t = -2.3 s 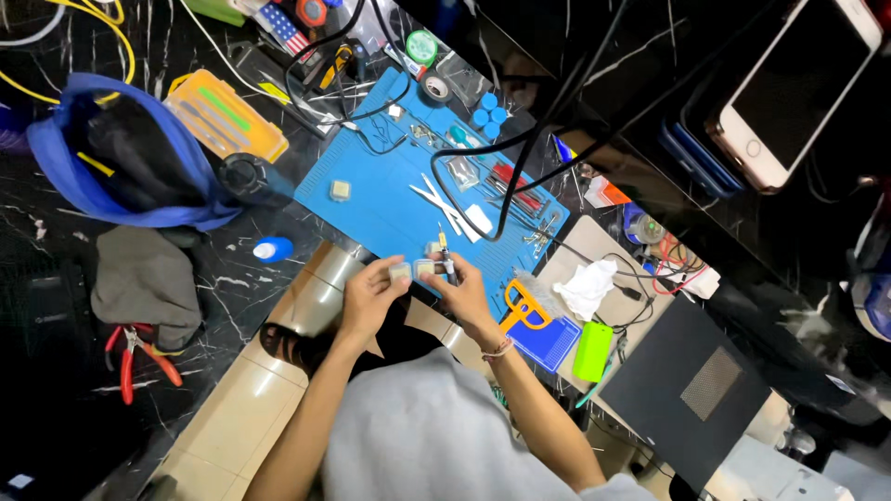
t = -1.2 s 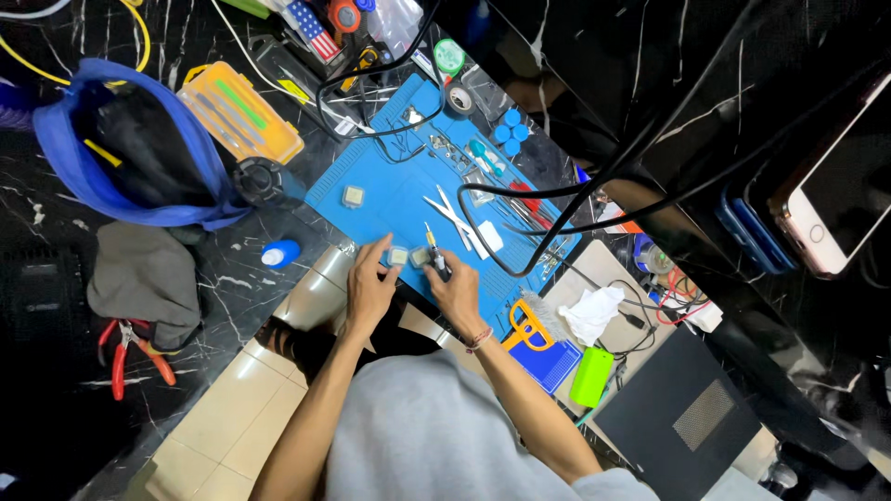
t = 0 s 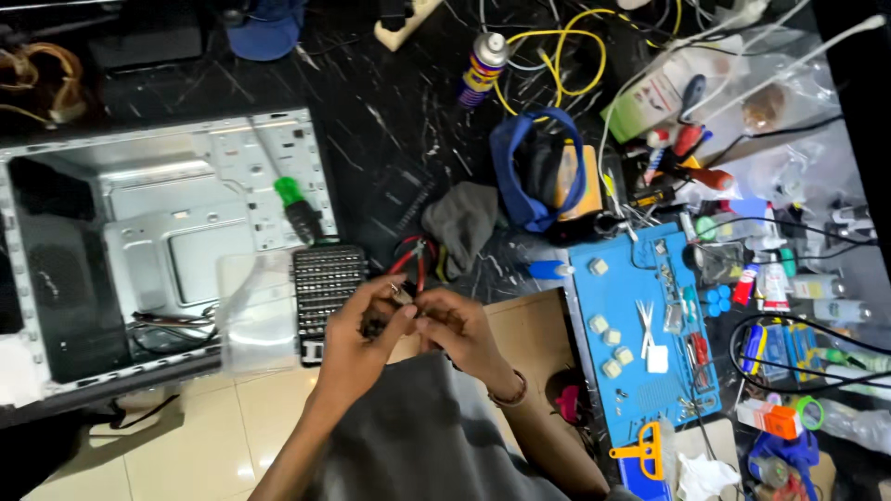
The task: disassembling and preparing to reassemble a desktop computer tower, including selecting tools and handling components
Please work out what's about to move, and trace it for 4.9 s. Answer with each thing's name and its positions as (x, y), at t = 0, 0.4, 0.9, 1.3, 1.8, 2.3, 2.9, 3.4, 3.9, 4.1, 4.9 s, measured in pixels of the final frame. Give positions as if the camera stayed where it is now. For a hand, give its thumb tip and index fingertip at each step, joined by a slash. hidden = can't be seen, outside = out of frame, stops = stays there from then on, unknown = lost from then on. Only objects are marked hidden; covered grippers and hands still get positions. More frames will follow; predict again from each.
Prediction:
open computer tower case: (160, 257) (160, 257) (160, 257) (160, 257) (160, 257) (160, 257) (160, 257) (160, 257) (160, 257) (160, 257) (221, 250)
screwdriver bit case with clear lid: (323, 299) (302, 302) (329, 294) (337, 291) (498, 323) (514, 293) (513, 251) (498, 254) stops
slim precision screwdriver: (406, 299) (374, 287) (392, 271) (398, 272) (540, 324) (535, 308) (524, 271) (506, 254) (497, 264) stops
left hand: (410, 309)/(401, 276) (272, 281)/(256, 254) (347, 316)/(340, 291) (354, 305)/(320, 244) (500, 333)/(493, 267) (525, 329)/(514, 264) (508, 283)/(513, 237) (388, 240)/(381, 214) (83, 190)/(17, 142) (89, 182)/(11, 132) (74, 212)/(12, 133)
right hand: (418, 324)/(413, 304) (363, 289)/(365, 286) (397, 261)/(387, 299) (359, 287)/(390, 296) (521, 323)/(521, 331) (521, 302)/(532, 315) (512, 286)/(526, 270) (497, 261)/(507, 254) (299, 205)/(306, 169) (253, 208)/(253, 138) (267, 196)/(271, 152)

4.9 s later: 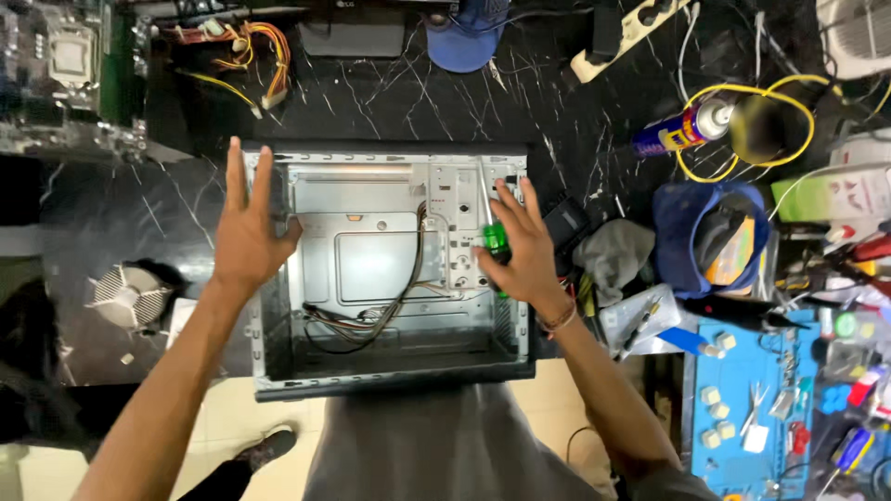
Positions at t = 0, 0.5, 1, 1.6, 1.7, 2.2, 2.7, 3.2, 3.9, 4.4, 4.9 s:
open computer tower case: (393, 269) (393, 273) (388, 274) (380, 273) (382, 272) (386, 272) (387, 273) (386, 273) (384, 271) (373, 272) (373, 272)
left hand: (294, 224)/(270, 149) (259, 210)/(223, 141) (267, 210)/(228, 145) (273, 215)/(235, 147) (274, 214)/(237, 147) (268, 212)/(233, 146) (269, 212)/(231, 146) (274, 211)/(236, 147) (257, 212)/(230, 145) (343, 269)/(335, 220) (493, 414)/(520, 351)
right hand: (477, 247)/(490, 203) (468, 242)/(479, 205) (472, 241)/(484, 203) (480, 243)/(490, 204) (482, 245)/(489, 207) (479, 243)/(487, 207) (479, 243)/(486, 206) (482, 245)/(491, 211) (475, 237)/(487, 201) (459, 265)/(450, 246) (529, 372)/(496, 290)

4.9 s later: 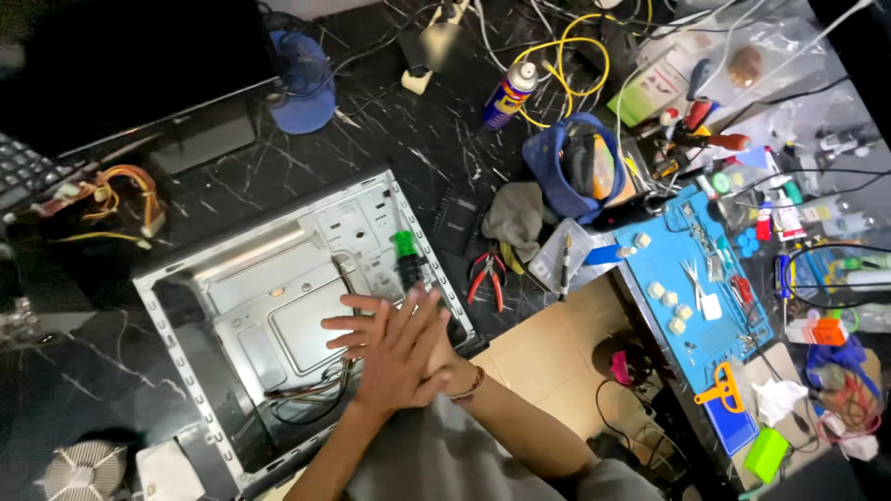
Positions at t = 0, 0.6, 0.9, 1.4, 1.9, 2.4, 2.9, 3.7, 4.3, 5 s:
black ribbed drive bracket: (457, 223) (457, 223) (457, 223) (457, 223) (457, 224) (475, 227) (521, 242) (485, 303) (400, 321) (322, 330)
left hand: (453, 386)/(448, 321) (427, 364)/(417, 301) (418, 314)/(415, 345) (426, 324)/(428, 321) (447, 299)/(446, 296) (466, 282)/(468, 286) (463, 290)/(458, 278) (435, 302)/(429, 279) (392, 342)/(341, 297) (303, 333)/(289, 313)
right hand: (456, 332)/(400, 281) (455, 321)/(388, 301) (462, 303)/(466, 348) (469, 280)/(463, 264) (457, 264)/(455, 261) (479, 253)/(480, 256) (531, 285)/(564, 247) (497, 330)/(491, 297) (440, 373)/(424, 308) (367, 332)/(355, 298)

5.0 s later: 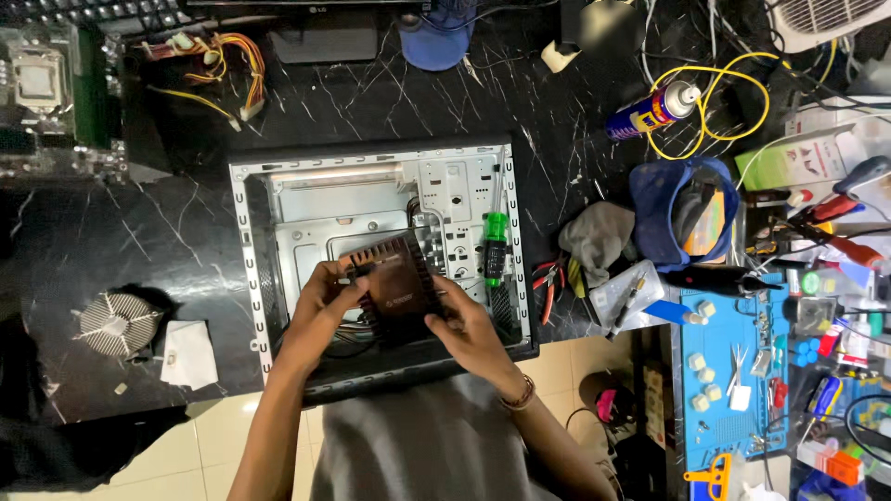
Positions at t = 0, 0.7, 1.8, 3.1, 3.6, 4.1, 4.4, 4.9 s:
black ribbed drive bracket: (394, 288) (383, 259) (397, 263) (404, 271) (400, 276) (417, 273) (421, 268) (427, 270)
left hand: (368, 280)/(358, 253) (369, 271)/(360, 240) (364, 236)/(358, 246) (383, 245)/(376, 261) (405, 283)/(381, 272) (436, 283)/(420, 271) (433, 283)/(404, 251) (413, 280)/(433, 265)
right hand: (436, 307)/(433, 266) (444, 288)/(441, 257) (474, 301)/(468, 279) (493, 296)/(490, 274) (506, 279)/(500, 259) (468, 273)/(495, 236) (484, 271)/(503, 237) (524, 283)/(526, 243)

